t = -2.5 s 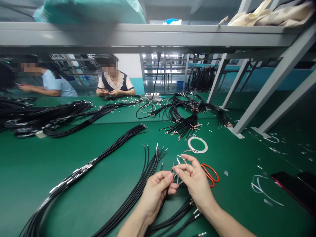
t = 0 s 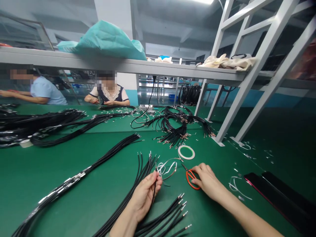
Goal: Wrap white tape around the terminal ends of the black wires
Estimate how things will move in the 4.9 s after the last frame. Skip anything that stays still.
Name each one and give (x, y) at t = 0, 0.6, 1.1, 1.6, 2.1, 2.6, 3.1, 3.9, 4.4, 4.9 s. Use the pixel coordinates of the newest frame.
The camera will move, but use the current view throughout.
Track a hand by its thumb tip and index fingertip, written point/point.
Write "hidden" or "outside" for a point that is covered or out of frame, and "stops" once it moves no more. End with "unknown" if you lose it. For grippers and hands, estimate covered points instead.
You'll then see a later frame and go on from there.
orange-handled scissors: (190, 176) (198, 188) (197, 186) (179, 166) (197, 139) (208, 156) (176, 179) (180, 176) (198, 175) (196, 172)
strip of white-backed foil tape: (169, 160) (170, 161) (171, 161) (166, 168) (167, 163) (167, 162) (168, 166) (168, 168) (167, 165) (164, 163)
curled white tape backing: (165, 169) (167, 170) (169, 172) (163, 169) (185, 147) (202, 148) (221, 149) stops
black wire with terminal: (155, 187) (157, 187) (159, 189) (159, 191) (156, 191) (158, 192) (159, 192) (158, 194) (157, 189) (155, 189)
left hand: (157, 174)/(158, 174) (160, 176)/(160, 177) (163, 178)/(163, 180) (164, 178)/(163, 181) (162, 177)/(162, 181) (165, 177)/(165, 182) (165, 178)/(167, 183) (165, 178)/(167, 183) (163, 175)/(164, 179) (160, 173)/(162, 176)
right hand: (194, 179)/(191, 172) (199, 193)/(193, 180) (188, 185)/(183, 184) (172, 164)/(173, 158) (191, 133)/(194, 133) (203, 152)/(206, 149) (175, 179)/(170, 175) (179, 172)/(175, 168) (199, 176)/(197, 174) (173, 182)/(170, 182)

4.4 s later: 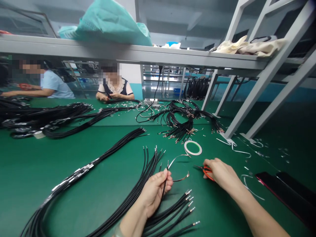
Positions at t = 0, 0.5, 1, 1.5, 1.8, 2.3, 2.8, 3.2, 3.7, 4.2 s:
strip of white-backed foil tape: (174, 160) (171, 158) (195, 139) (175, 151) (171, 156) (174, 161) (176, 162) (172, 165) (170, 172) (171, 169)
black wire with terminal: (164, 185) (163, 185) (158, 188) (158, 188) (158, 188) (171, 173) (170, 175) (170, 176) (163, 175) (165, 177)
bunch of black wires with taped ends: (170, 215) (170, 215) (170, 215) (180, 216) outside (186, 222) stops
left hand: (169, 170)/(170, 174) (167, 168)/(168, 171) (175, 180)/(177, 177) (184, 209)/(184, 204) outside (168, 177)/(174, 170) (166, 176)/(170, 177) (167, 176)/(171, 179) (164, 177)/(168, 177) (169, 177)/(170, 179)
right hand: (206, 172)/(205, 170) (181, 177)/(177, 177) (202, 151)/(199, 149) (185, 161)/(182, 159) (183, 163)/(178, 166) (174, 178)/(173, 188) (174, 178)/(171, 183) (173, 178)/(172, 185) stops

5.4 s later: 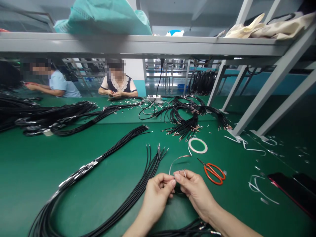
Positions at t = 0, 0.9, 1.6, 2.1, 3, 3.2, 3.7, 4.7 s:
strip of white-backed foil tape: (171, 166) (172, 167) (179, 166) (182, 168) (181, 164) (184, 164) stops
black wire with terminal: (173, 180) (174, 181) (166, 179) (167, 178) (173, 175) (176, 177) (174, 176) (179, 177)
left hand: (179, 181)/(176, 181) (179, 180)/(178, 188) (176, 179)/(175, 173) (174, 177)/(177, 180) (176, 179)/(176, 176) (178, 182)/(177, 179) (175, 181)/(173, 173) (176, 185)/(181, 180)
right hand: (177, 176)/(175, 177) (177, 175)/(177, 177) (180, 178)/(176, 164) (178, 184)/(172, 166) (185, 167)/(183, 170) (182, 171)/(182, 171) (185, 172)/(183, 174) (181, 177)/(182, 183)

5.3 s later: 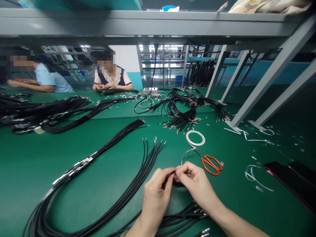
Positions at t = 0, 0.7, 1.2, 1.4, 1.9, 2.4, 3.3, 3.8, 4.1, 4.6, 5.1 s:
strip of white-backed foil tape: (182, 159) (180, 159) (179, 159) (180, 159) (178, 159) (180, 159) (178, 159) (177, 159) stops
left hand: (172, 177)/(177, 171) (172, 178)/(179, 169) (174, 173)/(175, 168) (175, 170)/(175, 171) (173, 169)/(173, 170) (172, 171)/(172, 172) (173, 170)/(172, 173) (174, 171)/(172, 174) (175, 172)/(173, 177) (173, 171)/(174, 180) (176, 173)/(172, 174)
right hand: (177, 171)/(179, 177) (176, 171)/(179, 177) (175, 170)/(176, 176) (175, 171)/(174, 175) (175, 171)/(172, 174) (175, 171)/(173, 175) (174, 171)/(173, 177) (174, 170)/(174, 177) (174, 171)/(173, 177) stops

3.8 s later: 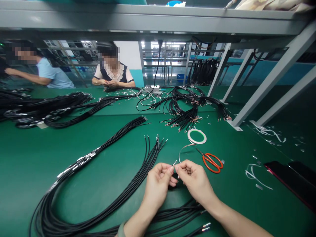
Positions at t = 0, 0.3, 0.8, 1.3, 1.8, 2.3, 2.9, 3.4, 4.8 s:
strip of white-backed foil tape: (179, 156) (178, 156) (177, 157) (177, 156) (179, 155) (178, 156) (176, 156) (173, 159) (174, 154)
black wire with terminal: (172, 167) (173, 168) (171, 171) (172, 168) (172, 168) (172, 169) (170, 174) (171, 176) (172, 168)
left hand: (176, 167)/(173, 170) (177, 168)/(175, 173) (175, 168)/(176, 176) (178, 169)/(173, 170) (176, 168)/(172, 171) (175, 168)/(174, 172) (175, 169)/(175, 175) (175, 169)/(177, 178) (173, 167)/(173, 163)
right hand: (176, 167)/(176, 173) (176, 167)/(175, 173) (176, 166)/(174, 172) (176, 166)/(174, 171) (175, 166)/(175, 171) (176, 167)/(175, 170) (175, 167)/(175, 172) (177, 164)/(178, 170) (175, 169)/(172, 162)

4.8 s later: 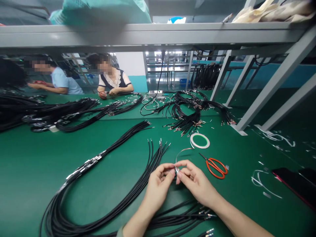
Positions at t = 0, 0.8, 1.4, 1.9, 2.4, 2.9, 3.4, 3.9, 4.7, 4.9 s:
black wire with terminal: (175, 171) (177, 174) (174, 175) (158, 160) (158, 161) stops
black wire with terminal: hidden hidden hidden hidden (160, 148) (180, 169) (180, 169) (179, 172) (178, 167) (177, 168)
left hand: (176, 171)/(176, 167) (180, 175)/(180, 178) (176, 174)/(181, 177) (164, 170)/(165, 162) (161, 151)/(162, 156) (182, 173)/(180, 177) (181, 173)/(181, 177) (182, 173)/(181, 182) (179, 170)/(178, 174) (179, 171)/(178, 173)
right hand: (179, 172)/(175, 166) (179, 181)/(171, 168) (179, 175)/(175, 157) (180, 169)/(176, 170) (184, 157)/(181, 156) (183, 157)/(183, 149) (183, 160)/(182, 150) (182, 165)/(181, 152) stops

